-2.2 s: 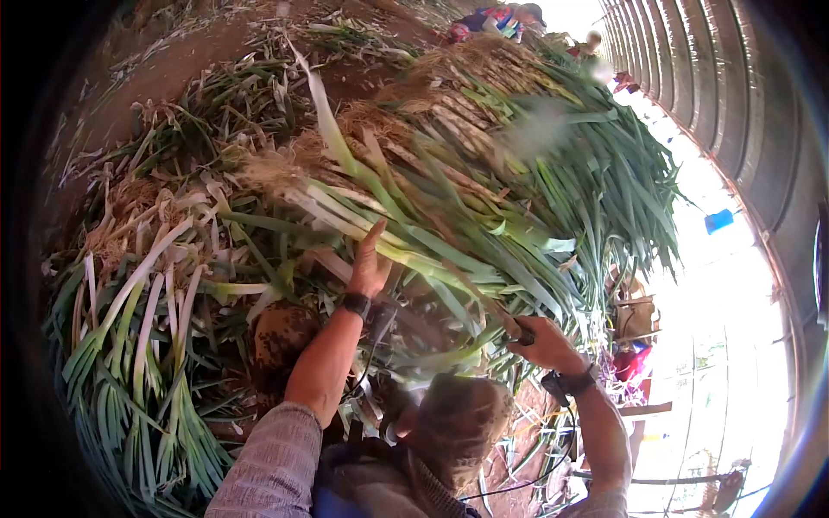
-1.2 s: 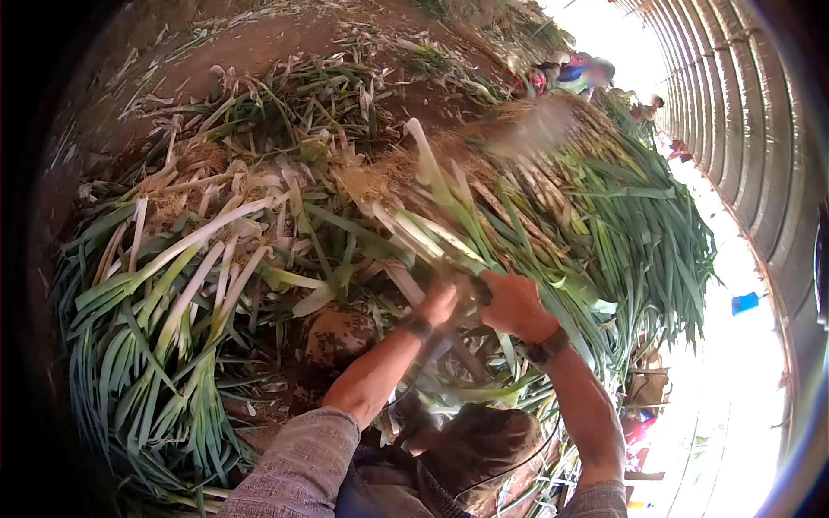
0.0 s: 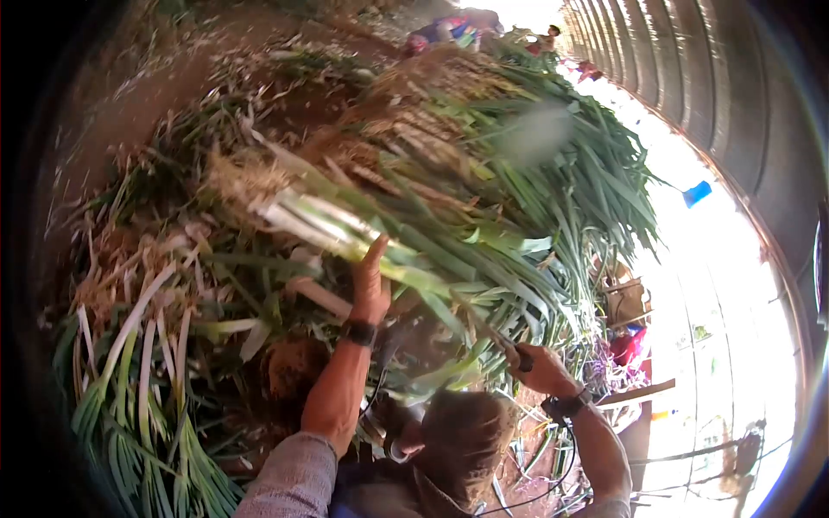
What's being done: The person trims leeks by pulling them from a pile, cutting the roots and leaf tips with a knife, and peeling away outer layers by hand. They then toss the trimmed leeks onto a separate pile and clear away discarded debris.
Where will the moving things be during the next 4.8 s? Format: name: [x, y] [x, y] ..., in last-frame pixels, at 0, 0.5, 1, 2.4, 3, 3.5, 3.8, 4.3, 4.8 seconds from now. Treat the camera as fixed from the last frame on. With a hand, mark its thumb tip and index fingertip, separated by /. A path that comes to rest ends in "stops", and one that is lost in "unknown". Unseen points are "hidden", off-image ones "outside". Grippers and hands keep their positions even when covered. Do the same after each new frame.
knife: [492, 337] [498, 360] [505, 354] [583, 364] [461, 361] [441, 346] [441, 355] [431, 336] [430, 299]
bunch of leeks: [386, 260] [392, 269] [421, 266] [358, 458] [388, 292] [383, 300] [380, 306] [381, 298] [388, 288]
left hand: [378, 238]/[376, 228] [372, 238]/[374, 231] [400, 220]/[405, 228] unknown
right hand: [510, 364]/[515, 350] [505, 378]/[511, 369] [515, 379]/[520, 368] [581, 396]/[585, 391] [473, 376]/[476, 361] [453, 364]/[456, 351] [448, 373]/[452, 359] [441, 356]/[444, 342] [440, 324]/[443, 318]

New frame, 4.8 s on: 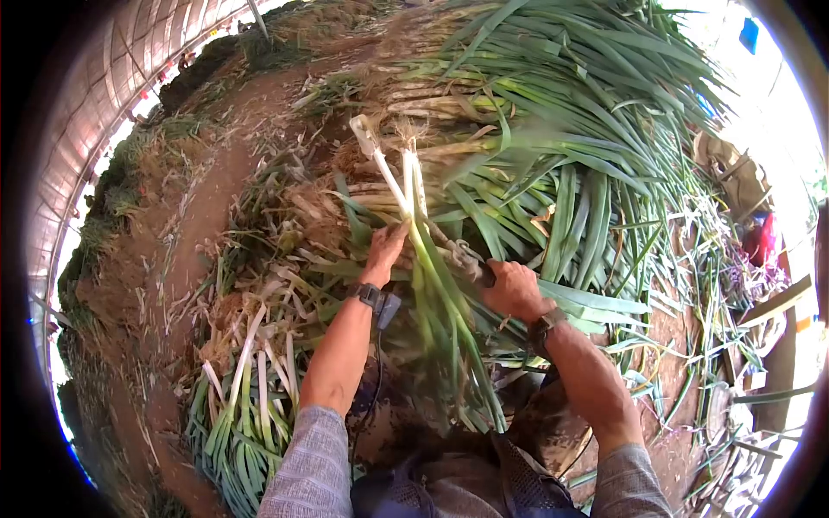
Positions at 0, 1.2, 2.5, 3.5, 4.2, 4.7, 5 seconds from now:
knife: [460, 256] [481, 306] [470, 287] [446, 270] [464, 307] [459, 324] [468, 299]
bunch of leeks: [426, 259] [412, 279] [401, 276] [399, 279] [396, 287] [395, 290] [391, 280]
left hand: [410, 217]/[411, 222] [405, 242]/[404, 242] [389, 226]/[380, 226] [382, 220]/[388, 225] [395, 234]/[390, 236] [404, 239]/[395, 243] [386, 223]/[387, 221]
right hand: [476, 280]/[486, 271] [499, 320]/[507, 310] [483, 307]/[492, 292] [464, 295]/[474, 283] [487, 322]/[491, 309] [489, 332]/[494, 324] [486, 313]/[492, 303]

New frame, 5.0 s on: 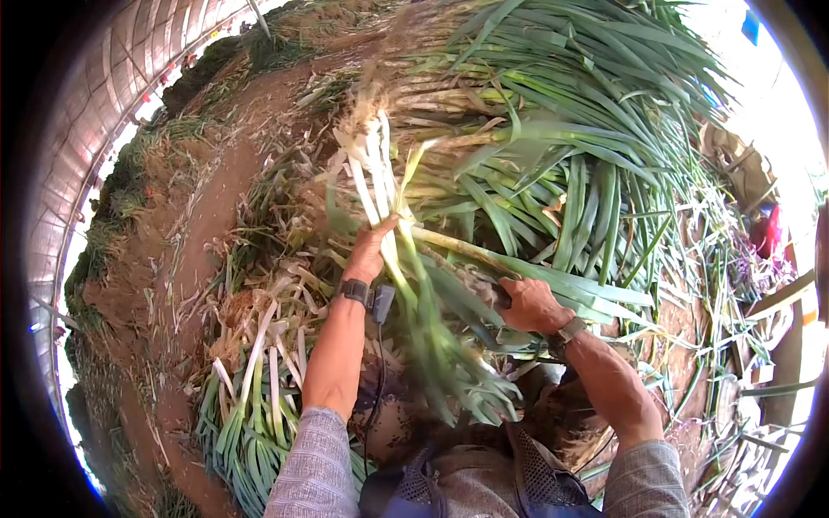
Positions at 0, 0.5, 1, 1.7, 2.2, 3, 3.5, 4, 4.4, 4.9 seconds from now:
knife: [482, 290] [473, 271] [456, 255] [463, 236] [463, 238] [468, 223] [474, 243] [471, 241] [477, 277] [484, 312]
bunch of leeks: [404, 272] [412, 271] [408, 269] [414, 256] [422, 262] [442, 270] [437, 268] [429, 264] [408, 263] [397, 274]
left hand: [398, 215]/[399, 214] [405, 211]/[407, 212] [394, 198]/[392, 201] [405, 205]/[414, 202] [416, 207]/[419, 203] [451, 227]/[444, 224] [438, 223]/[437, 226] [425, 218]/[423, 208] [388, 195]/[387, 192] [380, 198]/[379, 194]
right hand: [499, 303]/[506, 294] [496, 294]/[502, 276] [474, 274]/[482, 258] [484, 261]/[493, 246] [483, 266]/[492, 252] [486, 257]/[497, 244] [495, 270]/[506, 259] [495, 269]/[498, 255] [499, 288]/[498, 273] [513, 311]/[514, 300]

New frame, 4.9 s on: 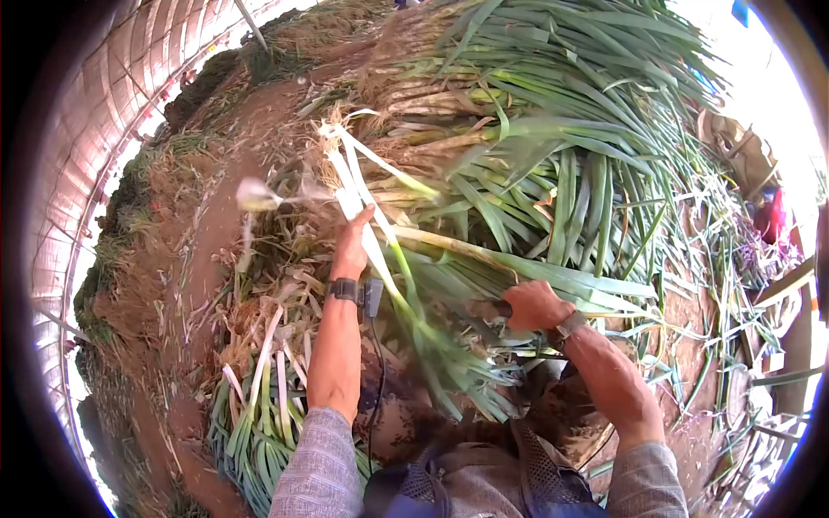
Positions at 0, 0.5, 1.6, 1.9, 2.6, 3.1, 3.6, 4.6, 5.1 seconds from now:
knife: [479, 308] [466, 245] [505, 281] [513, 262] [439, 236] [434, 217] [489, 317] [486, 336] [474, 318]
bunch of leeks: [392, 275] [394, 266] [90, 359] [216, 396] hidden hidden hidden hidden hidden
long slender leek: [499, 260] [499, 260] [499, 260] [499, 260] [466, 245] [461, 245] [436, 322] [478, 325] [469, 328]
left hand: [372, 202]/[372, 198] [373, 204]/[381, 204] [105, 280]/[92, 258] [263, 341]/[258, 340] [408, 236]/[412, 233] [388, 220]/[398, 221] [362, 250]/[376, 252] [408, 295]/[419, 296] [389, 277]/[396, 276]
right hand: [508, 307]/[509, 296] [488, 276]/[491, 257] [528, 301]/[534, 278] [537, 281]/[538, 264] [448, 232]/[457, 225] [456, 231]/[467, 218] [497, 328]/[508, 318] [499, 353]/[515, 348] [483, 333]/[495, 319]

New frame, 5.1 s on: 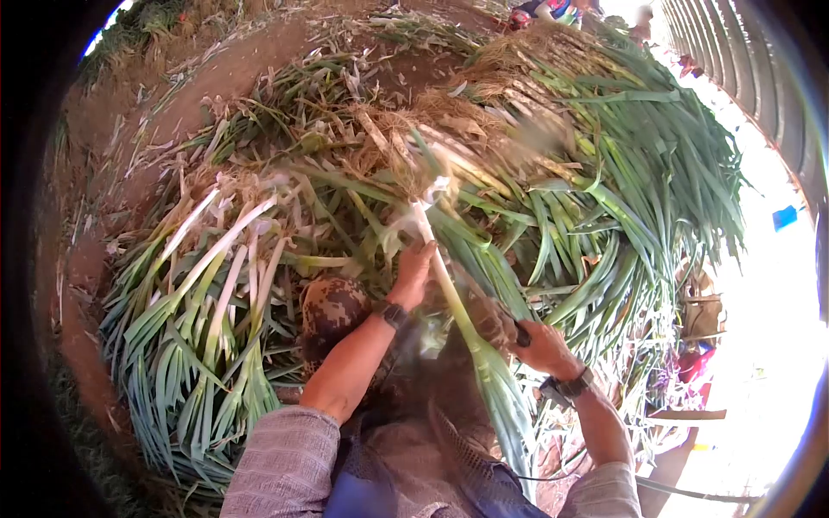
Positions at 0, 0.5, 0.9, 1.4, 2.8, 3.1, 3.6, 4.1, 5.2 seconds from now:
knife: [503, 322] [475, 278] [483, 280] [485, 256] [500, 255] [515, 265] [510, 263] [547, 270] [491, 329]
long slender leek: [462, 321] [434, 319] [428, 312] [418, 296] [427, 255] [441, 258] [448, 278] [467, 292] [438, 358]
thick leek: hidden hidden hidden hidden [425, 190] [435, 202] [439, 208] [466, 227] [447, 311]
left hand: [434, 240]/[435, 242] [398, 230]/[416, 242] [407, 229]/[410, 243] [384, 221]/[390, 234] [397, 176]/[399, 177] [423, 179]/[421, 182] [431, 200]/[434, 197] [460, 209]/[461, 207] [415, 284]/[421, 285]
right hand: [509, 340]/[518, 331] [492, 290]/[498, 278] [509, 296]/[514, 284] [494, 270]/[501, 259] [511, 272]/[515, 263] [524, 277]/[529, 270] [518, 283]/[521, 268] [552, 300]/[560, 282] [507, 341]/[515, 332]

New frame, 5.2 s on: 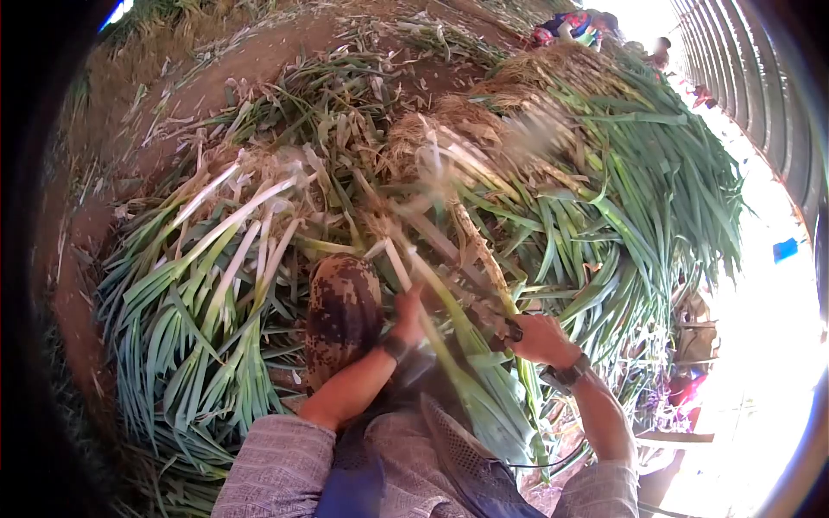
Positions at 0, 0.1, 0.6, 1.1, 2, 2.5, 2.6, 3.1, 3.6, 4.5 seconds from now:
knife: [492, 321] [490, 322] [523, 308] [504, 283] [489, 260] [504, 308] [508, 299] [492, 270] [476, 287] [504, 329]
long slender leek: [438, 347] [435, 342] [439, 327] [449, 319] [446, 306] [451, 327] [451, 329] [450, 328] [455, 332] [402, 254]
thick leek: [449, 304] [446, 304] [456, 290] [472, 260] [464, 262] [469, 293] [469, 295] [467, 293] [469, 278] [476, 302]
left hand: [422, 274]/[427, 277] [415, 265]/[419, 269] [434, 249]/[435, 254] [450, 246]/[454, 242] [438, 229]/[440, 228] [450, 254]/[458, 256] [451, 255]/[458, 258] [453, 265]/[461, 263] [456, 258]/[469, 262] [361, 170]/[364, 181]
right hand: [507, 334]/[515, 327] [503, 334]/[510, 327] [520, 315]/[532, 310] [506, 302]/[511, 286] [490, 280]/[496, 271] [513, 318]/[521, 315] [514, 312]/[523, 309] [506, 282]/[513, 271] [477, 312]/[484, 297] [499, 350]/[497, 329]

